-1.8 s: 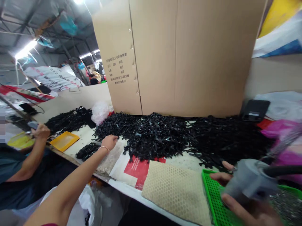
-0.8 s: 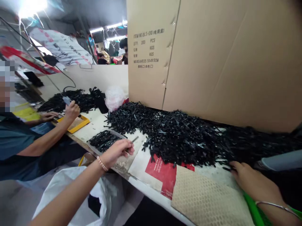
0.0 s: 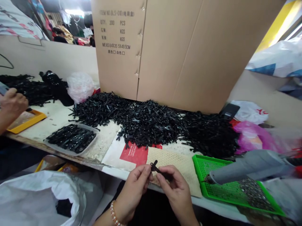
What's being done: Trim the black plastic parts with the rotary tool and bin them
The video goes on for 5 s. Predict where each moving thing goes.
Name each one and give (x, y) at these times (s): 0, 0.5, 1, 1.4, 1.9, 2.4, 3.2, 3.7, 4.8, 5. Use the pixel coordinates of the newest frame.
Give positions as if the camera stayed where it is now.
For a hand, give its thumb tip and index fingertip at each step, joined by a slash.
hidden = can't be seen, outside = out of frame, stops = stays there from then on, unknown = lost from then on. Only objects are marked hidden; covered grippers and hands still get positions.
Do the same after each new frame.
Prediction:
short black plastic strip: (152, 166) (156, 167) (138, 154) (143, 165) (151, 169) (150, 168) (167, 180) (164, 178) (169, 187) (176, 193)
curved black plastic arm: (159, 171) (160, 169) (144, 164) (146, 177) (155, 182) (156, 182) (171, 190) (169, 202) (173, 208) (175, 212)
cross-shaped black plastic part: hidden hidden hidden (153, 146) (171, 140) (181, 216) (184, 182) (176, 180) (176, 177) (176, 182)
left hand: (152, 166)/(152, 177) (159, 172)/(160, 177) (142, 158)/(143, 160) (146, 166)/(147, 175) (154, 171)/(156, 175) (156, 171)/(154, 171) (172, 185)/(171, 188) (165, 180)/(169, 181) (177, 191)/(175, 199) (179, 193)/(176, 202)
right hand: (159, 175)/(159, 171) (164, 181)/(160, 176) (162, 150)/(159, 148) (155, 146)/(157, 150) (168, 138)/(168, 139) (184, 213)/(180, 214) (186, 176)/(183, 173) (183, 183)/(181, 179) (180, 179)/(179, 175) (180, 183)/(178, 177)

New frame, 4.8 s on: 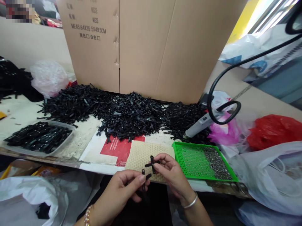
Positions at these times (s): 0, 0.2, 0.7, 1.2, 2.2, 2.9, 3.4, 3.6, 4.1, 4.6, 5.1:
grey corded rotary tool: (202, 124) (202, 124) (202, 124) (202, 124) (202, 124) (202, 124) (202, 124) (202, 124) (206, 119) (208, 131) (206, 132)
short black plastic strip: (143, 174) (149, 178) (149, 178) (149, 175) (146, 170) (141, 167) (145, 166) (149, 162) (168, 146) (167, 146) (159, 143)
curved black plastic arm: (145, 192) (147, 195) (148, 193) (148, 187) (147, 185) (152, 182) (153, 182) (157, 180) (170, 164) (171, 162) (167, 156)
cross-shaped black plastic part: (152, 164) (151, 168) (151, 167) (150, 165) (149, 163) (151, 168) (152, 172) (155, 167) (172, 156) (171, 154) (166, 149)
left hand: (149, 176)/(149, 184) (151, 178)/(150, 186) (152, 177)/(152, 184) (151, 173)/(151, 182) (147, 171)/(145, 170) (151, 171)/(146, 166) (155, 177)/(153, 174) (160, 172)/(158, 172) (177, 153)/(170, 155) (175, 152)/(170, 154) (165, 148)/(165, 148)
right hand: (155, 165)/(155, 161) (154, 168)/(154, 163) (155, 167)/(154, 163) (152, 166)/(152, 161) (152, 164)/(155, 154) (155, 174)/(153, 173) (155, 180)/(153, 174) (158, 179)/(156, 171) (189, 125)/(193, 117) (192, 132)/(188, 131) (189, 133)/(187, 132)

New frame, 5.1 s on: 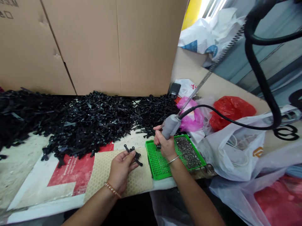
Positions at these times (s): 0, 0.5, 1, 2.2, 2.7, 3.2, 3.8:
grey corded rotary tool: (169, 128) (168, 128) (166, 128) (166, 128) (170, 129) (162, 133) (161, 133)
short black plastic strip: (127, 149) (131, 148) (137, 150) stops
curved black plastic arm: (138, 161) (141, 163) (142, 170) stops
cross-shaped black plastic part: (136, 154) (139, 154) (143, 160) (142, 161) stops
left hand: (135, 153)/(135, 152) (139, 153)/(139, 153) (145, 157)/(142, 160) stops
right hand: (156, 131)/(155, 129) (156, 131)/(154, 129) (155, 131)/(153, 129) (155, 131)/(154, 130) (160, 129)/(159, 124) (150, 131)/(149, 129) (149, 132)/(148, 129)

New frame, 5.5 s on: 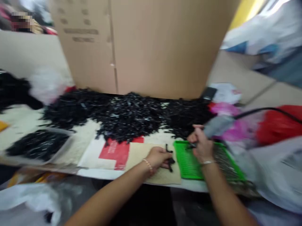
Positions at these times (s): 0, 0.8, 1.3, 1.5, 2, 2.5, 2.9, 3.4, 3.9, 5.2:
grey corded rotary tool: (213, 129) (209, 133) (208, 133) (226, 133) (211, 141) (210, 142) (210, 142) (208, 143) (201, 142) (209, 133)
left hand: (176, 155)/(171, 157) (180, 157)/(173, 159) (180, 156)/(173, 158) (180, 156)/(172, 158) (180, 156)/(173, 158) (179, 155)/(172, 159) (179, 156)/(171, 158) (180, 155)/(171, 158) (179, 157)/(171, 160) (176, 162)/(177, 158)
right hand: (198, 128)/(197, 127) (193, 133)/(191, 132) (193, 133)/(191, 132) (204, 132)/(200, 128) (191, 141)/(187, 139) (190, 143)/(186, 140) (190, 143)/(187, 140) (187, 144)/(184, 140) (181, 149)/(178, 148) (194, 134)/(192, 133)

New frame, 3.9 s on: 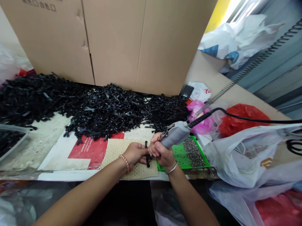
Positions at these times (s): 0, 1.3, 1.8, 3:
grey corded rotary tool: (173, 136) (181, 127) (183, 128) (177, 127)
left hand: (155, 150)/(148, 154) (152, 156)/(153, 152) stops
right hand: (155, 143)/(153, 143) (169, 128)/(167, 127) (169, 129)/(168, 127) (162, 129)/(160, 127)

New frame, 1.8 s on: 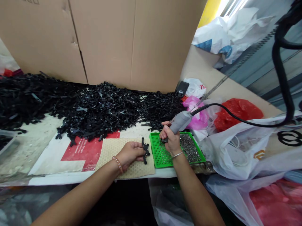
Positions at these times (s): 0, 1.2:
grey corded rotary tool: (178, 124) (172, 124)
right hand: (164, 126)/(163, 124) (156, 126)/(154, 124)

